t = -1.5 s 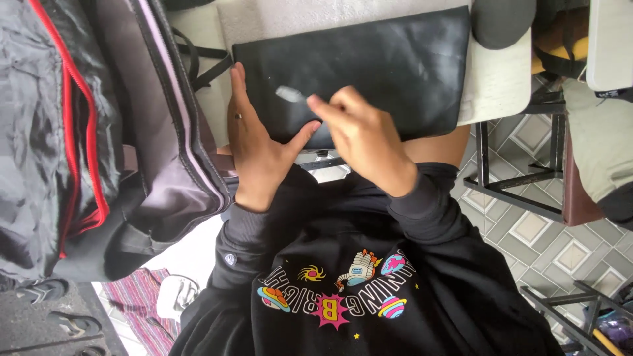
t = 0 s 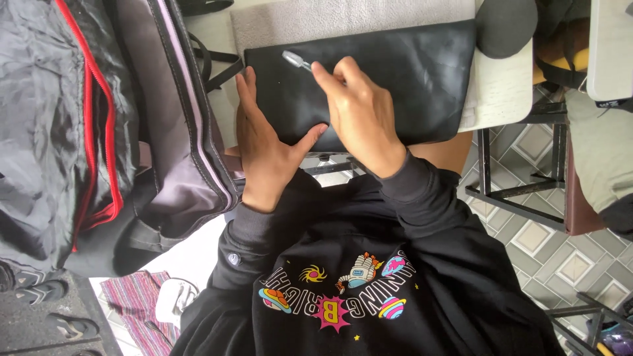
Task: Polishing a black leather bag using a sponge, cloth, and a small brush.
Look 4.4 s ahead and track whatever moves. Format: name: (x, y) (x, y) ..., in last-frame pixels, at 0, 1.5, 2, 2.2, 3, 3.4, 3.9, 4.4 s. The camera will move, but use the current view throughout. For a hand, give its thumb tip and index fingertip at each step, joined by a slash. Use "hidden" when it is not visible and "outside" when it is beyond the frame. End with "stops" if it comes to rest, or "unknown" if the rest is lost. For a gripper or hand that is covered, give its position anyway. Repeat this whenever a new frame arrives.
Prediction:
black leather bag: (358, 87) (358, 87) (358, 87) (358, 87) (358, 102) (361, 97) (334, 76) (340, 71)
small clear toothbrush: (313, 69) (459, 58) (475, 60) (468, 60) (475, 67) (517, 55) (465, 11) (401, 35)
left hand: (325, 125)/(238, 78) (326, 121)/(267, 76) (327, 121)/(268, 76) (328, 123)/(263, 82) (263, 149)/(265, 150) (254, 131)/(233, 108) (259, 84)/(242, 57) (281, 83)/(246, 45)
right hand: (332, 86)/(312, 73) (465, 80)/(463, 59) (466, 69)/(473, 63) (460, 68)/(465, 75) (470, 83)/(473, 89) (497, 69)/(501, 73) (444, 26)/(461, 16) (409, 35)/(410, 33)

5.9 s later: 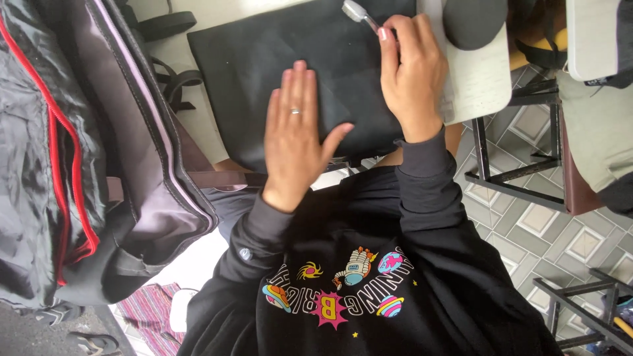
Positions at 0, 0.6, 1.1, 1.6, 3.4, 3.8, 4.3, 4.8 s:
small clear toothbrush: (374, 25) (455, 31) (447, 16) (442, 66) stops
gray polishing cloth: hidden hidden hidden hidden hidden (342, 176) (469, 73) (359, 52)
left hand: (355, 125)/(310, 72) (312, 144)/(247, 118) (318, 148)/(272, 113) (322, 147)/(274, 106) (335, 155)/(280, 97) (331, 163)/(327, 161) (310, 163)/(298, 143) (287, 153)/(266, 132)
right hand: (387, 29)/(386, 34) (460, 43)/(458, 34) (448, 20)/(452, 16) unknown

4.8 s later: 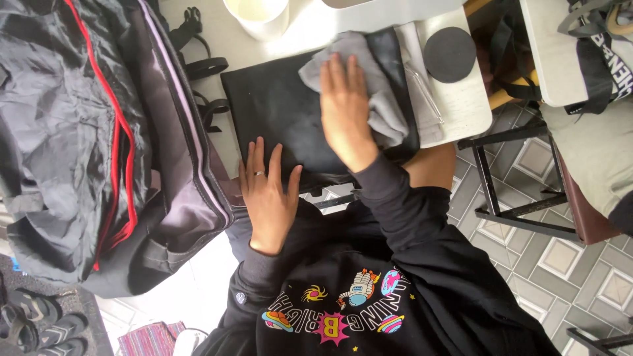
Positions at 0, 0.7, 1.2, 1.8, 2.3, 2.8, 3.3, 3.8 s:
gray polishing cloth: (358, 87) (402, 98) (288, 89) (308, 104) (296, 98) (336, 79) (363, 122) (337, 108)
left hand: (297, 167)/(279, 148) (300, 161)/(268, 142) (296, 161)/(266, 143) (298, 159)/(270, 149) (295, 161)/(268, 144) (296, 160)/(255, 145) stops
right hand: (337, 93)/(324, 64) (381, 104)/(369, 83) (271, 104)/(242, 83) (283, 123)/(259, 119) (271, 115)/(241, 109) (308, 87)/(275, 74) (339, 140)/(306, 134) (303, 125)/(282, 114)

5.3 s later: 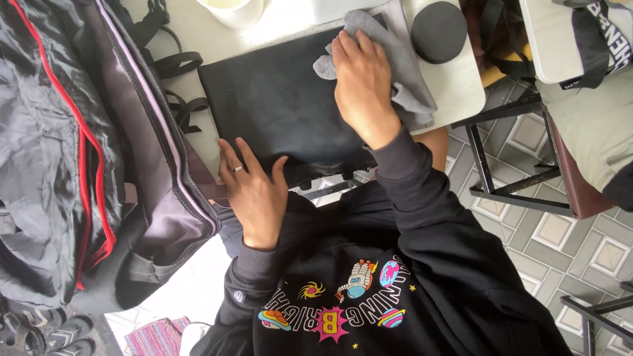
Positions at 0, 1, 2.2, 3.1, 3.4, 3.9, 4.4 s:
gray polishing cloth: (381, 69) (390, 72) (452, 142) (471, 141) (457, 96) (475, 143) (380, 113)
left hand: (283, 155)/(237, 140) (288, 160)/(253, 130) (316, 101)/(318, 68) (316, 101)/(317, 68) (315, 102)/(317, 68) (314, 102)/(316, 69) (286, 112)/(286, 84)
right hand: (350, 67)/(336, 41) (363, 75)/(357, 38) (470, 150)/(457, 113) (493, 134)/(464, 126) (479, 111)/(457, 79) (501, 132)/(486, 117) (353, 119)/(348, 91)

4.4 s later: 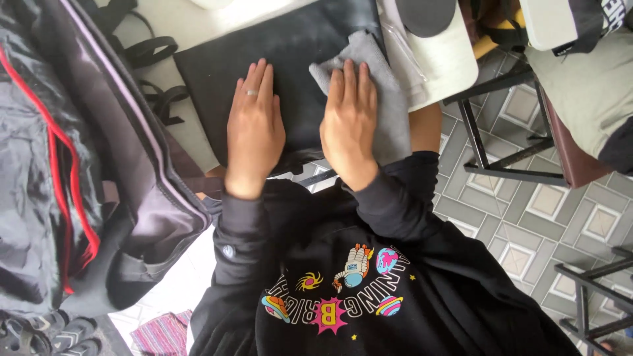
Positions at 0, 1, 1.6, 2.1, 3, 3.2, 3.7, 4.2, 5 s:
gray polishing cloth: (371, 94) (312, 156) (311, 173) (313, 148) (321, 123) (324, 115) (313, 72) (328, 46) (349, 66)
left hand: (273, 98)/(271, 68) (311, 188)/(281, 146) (325, 214)/(293, 153) (284, 169)/(270, 153) (284, 159)/(275, 142) (300, 143)/(271, 122) (308, 143)/(267, 120) stops
right hand: (344, 102)/(336, 72) (324, 126)/(320, 89) (323, 192)/(322, 159) (322, 154)/(311, 120) (332, 150)/(295, 135) (330, 139)/(298, 123) (323, 113)/(285, 78) (342, 88)/(302, 48) (353, 98)/(323, 60)

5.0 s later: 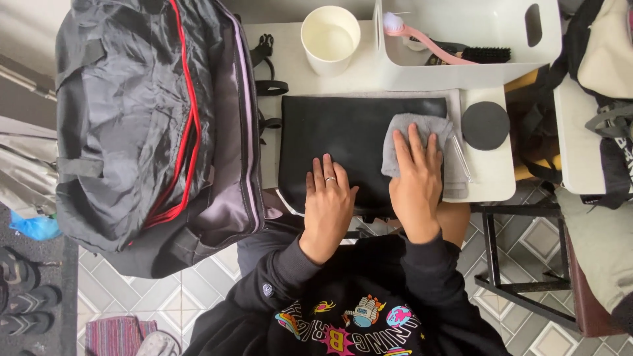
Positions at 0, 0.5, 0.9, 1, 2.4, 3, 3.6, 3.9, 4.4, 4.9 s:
gray polishing cloth: (415, 144) (415, 164) (419, 150) (422, 123) (404, 160) (317, 126) (413, 127) (325, 129) (406, 159) (356, 194)
left hand: (356, 190)/(334, 165) (357, 187)/(336, 164) (358, 187)/(337, 166) (358, 187)/(337, 165) (325, 204)/(312, 174) (325, 204)/(312, 173) (325, 205)/(313, 175) (324, 204)/(312, 174) (326, 207)/(311, 174) (355, 241)/(316, 174)
right hand: (409, 170)/(396, 133) (405, 188)/(397, 151) (409, 167)/(403, 133) (409, 138)/(407, 105) (420, 189)/(384, 162) (332, 152)/(298, 136) (404, 156)/(389, 122) (333, 152)/(305, 133) (416, 192)/(383, 160) (369, 205)/(367, 183)

